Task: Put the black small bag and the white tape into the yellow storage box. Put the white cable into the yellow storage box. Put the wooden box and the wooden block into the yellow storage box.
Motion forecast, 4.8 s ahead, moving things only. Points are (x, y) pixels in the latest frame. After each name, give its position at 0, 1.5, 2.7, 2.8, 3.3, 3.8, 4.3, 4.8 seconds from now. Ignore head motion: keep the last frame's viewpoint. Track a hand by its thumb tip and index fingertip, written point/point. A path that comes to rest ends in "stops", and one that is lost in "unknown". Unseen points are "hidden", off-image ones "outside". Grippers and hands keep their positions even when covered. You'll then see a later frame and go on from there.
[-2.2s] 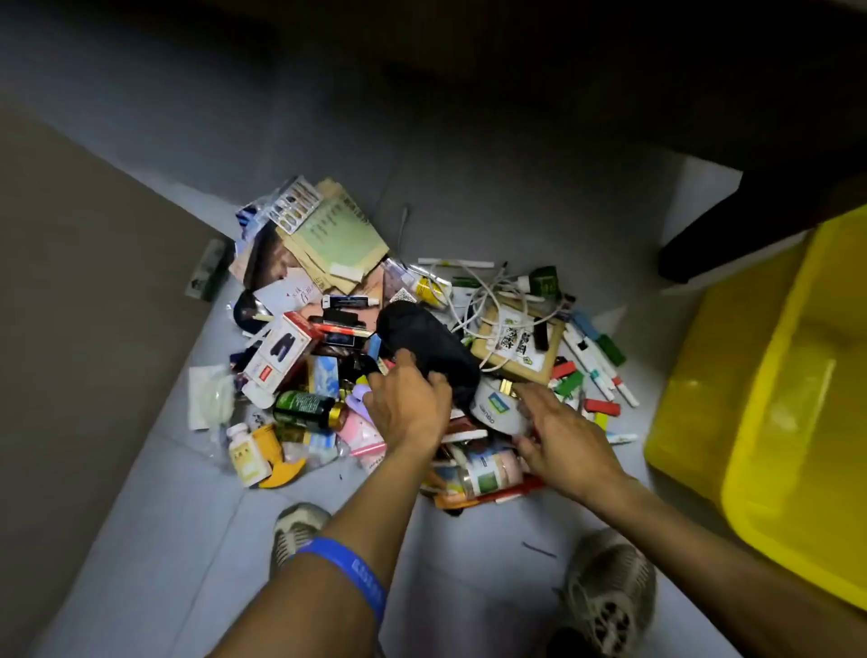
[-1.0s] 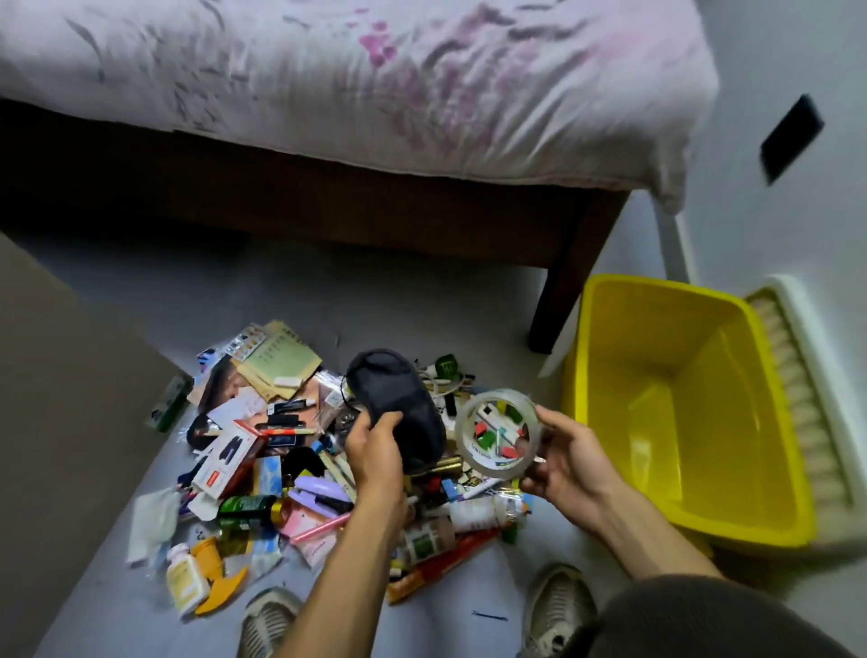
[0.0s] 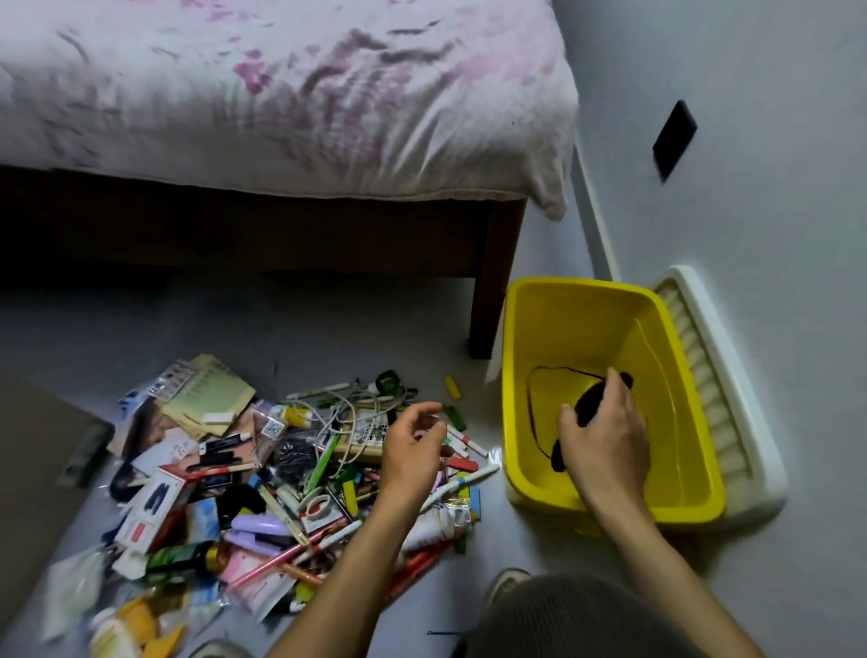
black fabric pouch: (585, 411) (590, 456) stops
white cable: (341, 423) (302, 412) (699, 298) (624, 335) (620, 336) (545, 426) stops
square wooden box frame: (366, 434) (366, 434) (366, 434) (366, 434) (366, 434) (366, 434) (383, 441) (398, 462)
left hand: (440, 421)/(446, 408) (254, 370)/(275, 370) (539, 375)/(552, 390) (514, 332)/(532, 352) (475, 362)/(487, 343) (372, 441)/(376, 425) (365, 452)/(358, 456) (361, 464)/(350, 469)
right hand: (567, 406)/(604, 374) (294, 425)/(299, 378) (646, 294)/(657, 293) (590, 335)/(589, 323) (601, 326)/(610, 350) (426, 427)/(423, 410) (401, 446)/(405, 452) (407, 455)/(420, 466)

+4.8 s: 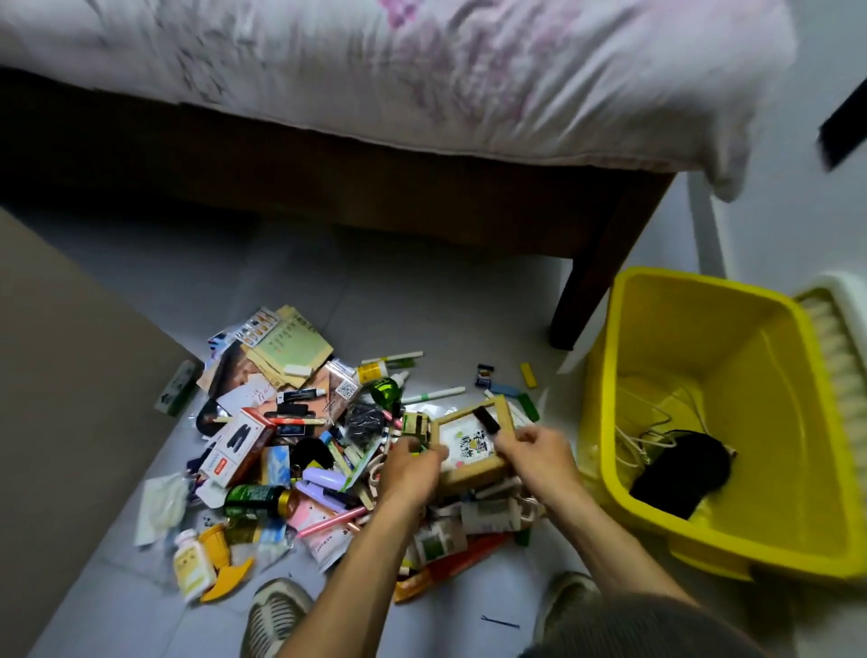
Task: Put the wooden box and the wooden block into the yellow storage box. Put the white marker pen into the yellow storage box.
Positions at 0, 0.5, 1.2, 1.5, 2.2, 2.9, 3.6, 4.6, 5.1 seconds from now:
square wooden box frame: (473, 444) (536, 410) (646, 399) stops
golden-brown wooden block: (453, 466) (453, 466) (453, 466) (455, 461) (539, 396) hidden hidden hidden hidden
bunch of white marker pens: (518, 419) (518, 419) (518, 419) (518, 419) (518, 419) (518, 419) (513, 421) (424, 393) (383, 444)
left hand: (442, 440)/(427, 443) (466, 457)/(460, 439) (412, 485)/(415, 472) (437, 475)/(442, 457) (512, 382)/(527, 389) (471, 449)/(479, 439) (470, 455)/(475, 453) (440, 393)/(437, 395) (392, 423)/(385, 425)
right hand: (492, 439)/(505, 453) (578, 419)/(586, 408) (508, 471)/(501, 471) (489, 489)/(481, 482) (534, 409)/(532, 396) (578, 416)/(569, 403) (517, 444)/(511, 432) (426, 407)/(427, 402) (442, 429)/(443, 425)

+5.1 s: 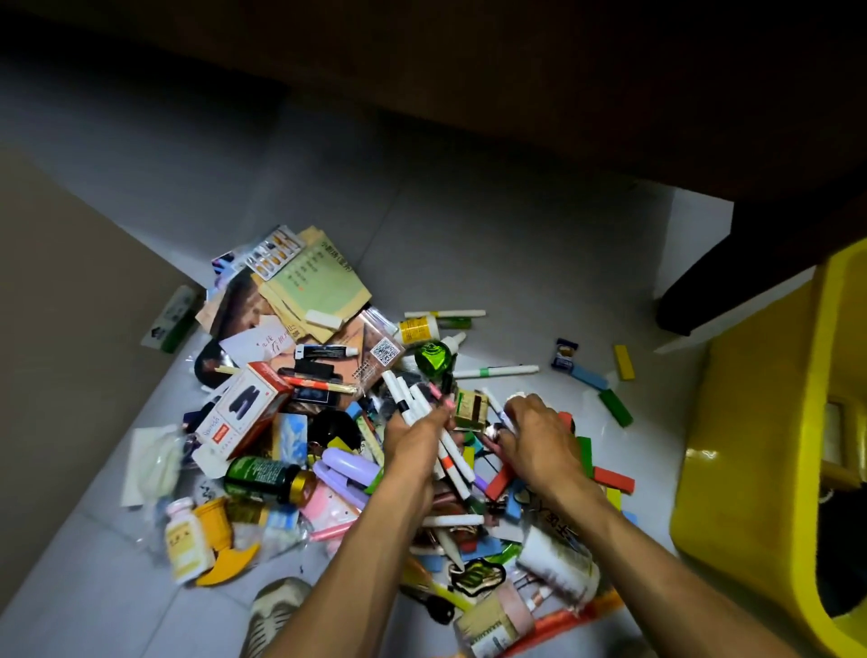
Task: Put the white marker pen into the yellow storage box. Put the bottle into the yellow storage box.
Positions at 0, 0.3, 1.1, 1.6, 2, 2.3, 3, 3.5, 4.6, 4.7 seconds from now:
bunch of white marker pens: (425, 427) (415, 410) (391, 389) (294, 406) (356, 416) (543, 438) outside outside stops
clear jar with pink lid: (493, 621) (493, 621) (493, 621) (493, 621) (493, 621) (493, 621) (493, 621) (493, 621) outside outside
left hand: (443, 409)/(433, 410) (440, 407)/(431, 404) (424, 383)/(419, 388) (324, 397)/(322, 392) (400, 399)/(395, 403) (526, 411)/(586, 426) (828, 444)/(818, 436) (547, 473)/(561, 467) outside (819, 590)/(818, 545)
right hand: (506, 423)/(507, 417) (507, 418)/(513, 414) (494, 350)/(497, 345) (466, 348)/(478, 343) (482, 402)/(482, 403) (554, 443)/(539, 433) outside (661, 570)/(638, 543) outside outside

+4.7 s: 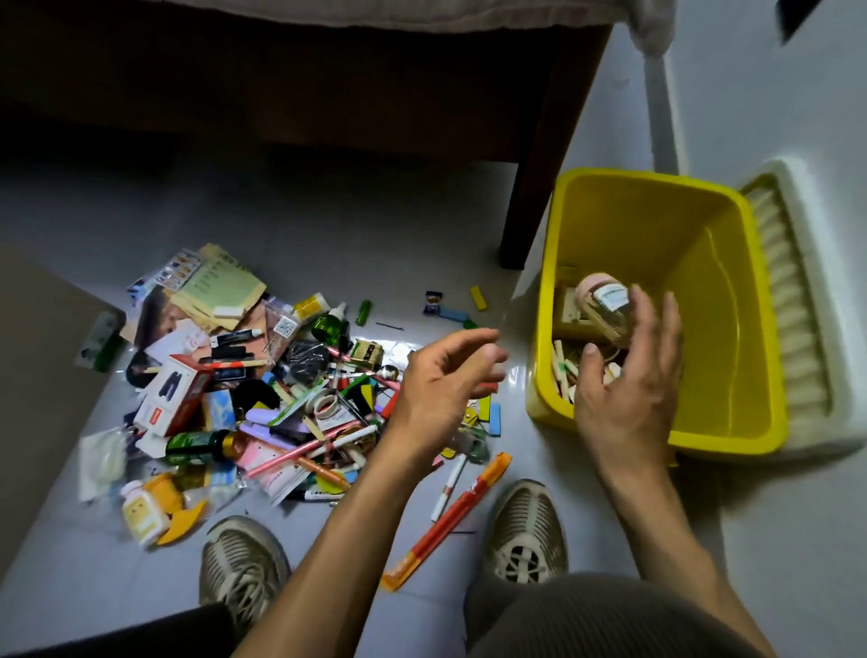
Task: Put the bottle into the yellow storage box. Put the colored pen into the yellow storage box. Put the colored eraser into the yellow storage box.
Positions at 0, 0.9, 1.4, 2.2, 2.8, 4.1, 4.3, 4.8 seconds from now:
clear jar with pink lid: (608, 307) hidden hidden hidden hidden hidden hidden (577, 347)
long pink pen: (301, 449) (301, 449) (301, 449) (316, 445) (261, 441) (657, 276) (667, 335) (668, 339)
long orange pen: (322, 472) (322, 472) hidden hidden (363, 419) (682, 256) (601, 309) (612, 387)
white marker pen: (352, 436) (352, 436) (354, 422) (277, 475) (255, 462) (658, 310) hidden hidden
white marker pen: (448, 487) (380, 429) (351, 404) (288, 452) (355, 434) (680, 284) hidden hidden
left hand: (490, 351)/(499, 333) (343, 482)/(344, 489) (343, 426)/(341, 421) (283, 469)/(281, 494) (275, 453)/(284, 442) (599, 287)/(593, 281) (486, 316)/(493, 302) (420, 369)/(423, 361)
right hand: (597, 345)/(634, 295) (419, 481)/(408, 467) (386, 428)/(382, 421) (312, 462)/(317, 456) (386, 469)/(374, 462) (619, 316)/(657, 306) (567, 324)/(603, 284) (477, 379)/(473, 362)

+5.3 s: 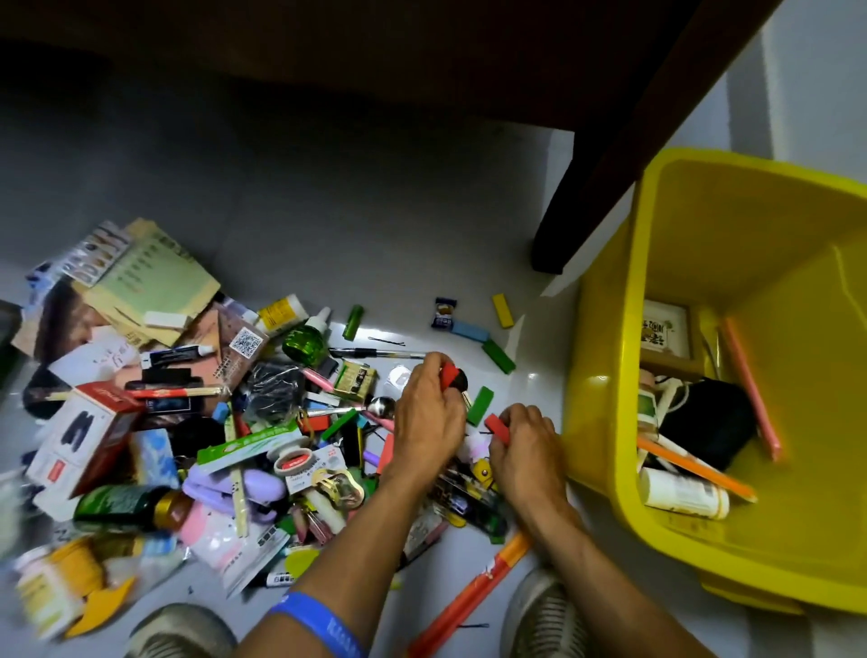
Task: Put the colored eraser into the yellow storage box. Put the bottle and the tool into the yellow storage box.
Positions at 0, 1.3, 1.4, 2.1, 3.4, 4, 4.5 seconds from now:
handful of colored eraser blocks: (497, 429) (390, 404) (382, 409) (440, 363) hidden hidden hidden
green bottle with white nozzle: (306, 342) (306, 342) (306, 342) (306, 342) (318, 334) (362, 391) (329, 394)
small green tube: (352, 322) (352, 322) (352, 322) (352, 322) (351, 327) (427, 338) hidden
thin black pen: (377, 353) (377, 353) (377, 353) (377, 353) (377, 353) (377, 353) (360, 362)
left hand: (452, 387)/(455, 377) (393, 404)/(396, 390) (382, 410)/(384, 390) (389, 342)/(426, 348) (319, 351)/(312, 318) (373, 389)/(342, 372) (342, 390)/(313, 388)
right hand: (496, 429)/(504, 415) (510, 312)/(520, 305) (500, 311)/(512, 305) (452, 341)/(444, 335) (371, 346)/(340, 312) (434, 320)/(422, 316) (383, 369)/(395, 363)

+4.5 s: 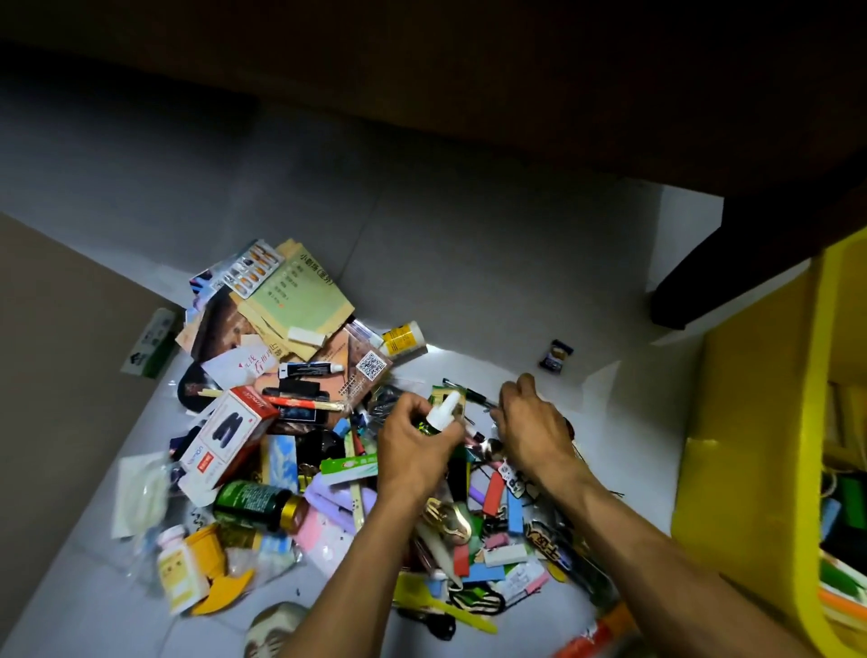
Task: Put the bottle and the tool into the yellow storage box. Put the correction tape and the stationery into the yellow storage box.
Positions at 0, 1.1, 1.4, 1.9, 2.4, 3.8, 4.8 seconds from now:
green bottle with white nozzle: (433, 421) (699, 456) (814, 472) stops
thin black pen: (470, 395) outside hidden hidden hidden hidden hidden
small dark wrapped eraser: (555, 355) (555, 355) (555, 355) (547, 362) (539, 446) hidden hidden
white and black correction tape: (523, 435) (523, 435) (523, 435) (523, 435) hidden (531, 426) (475, 524)
small black round-headed tool: (569, 437) (569, 437) (569, 437) hidden hidden (478, 470) hidden
clear stationery packet with dark label: (561, 553) (561, 553) (561, 553) (561, 553) (561, 553) (561, 553) (536, 544)
left hand: (464, 425)/(437, 420) (859, 458)/(818, 412) (553, 431)/(547, 404) (490, 443)/(497, 426) (530, 448)/(532, 431) (487, 430)/(498, 438) (525, 515)/(510, 521)
right hand: (495, 406)/(506, 401) outside (635, 419)/(620, 406) (562, 405)/(538, 366) (566, 431)/(548, 416) (521, 438)/(523, 440) (533, 568)/(557, 493)

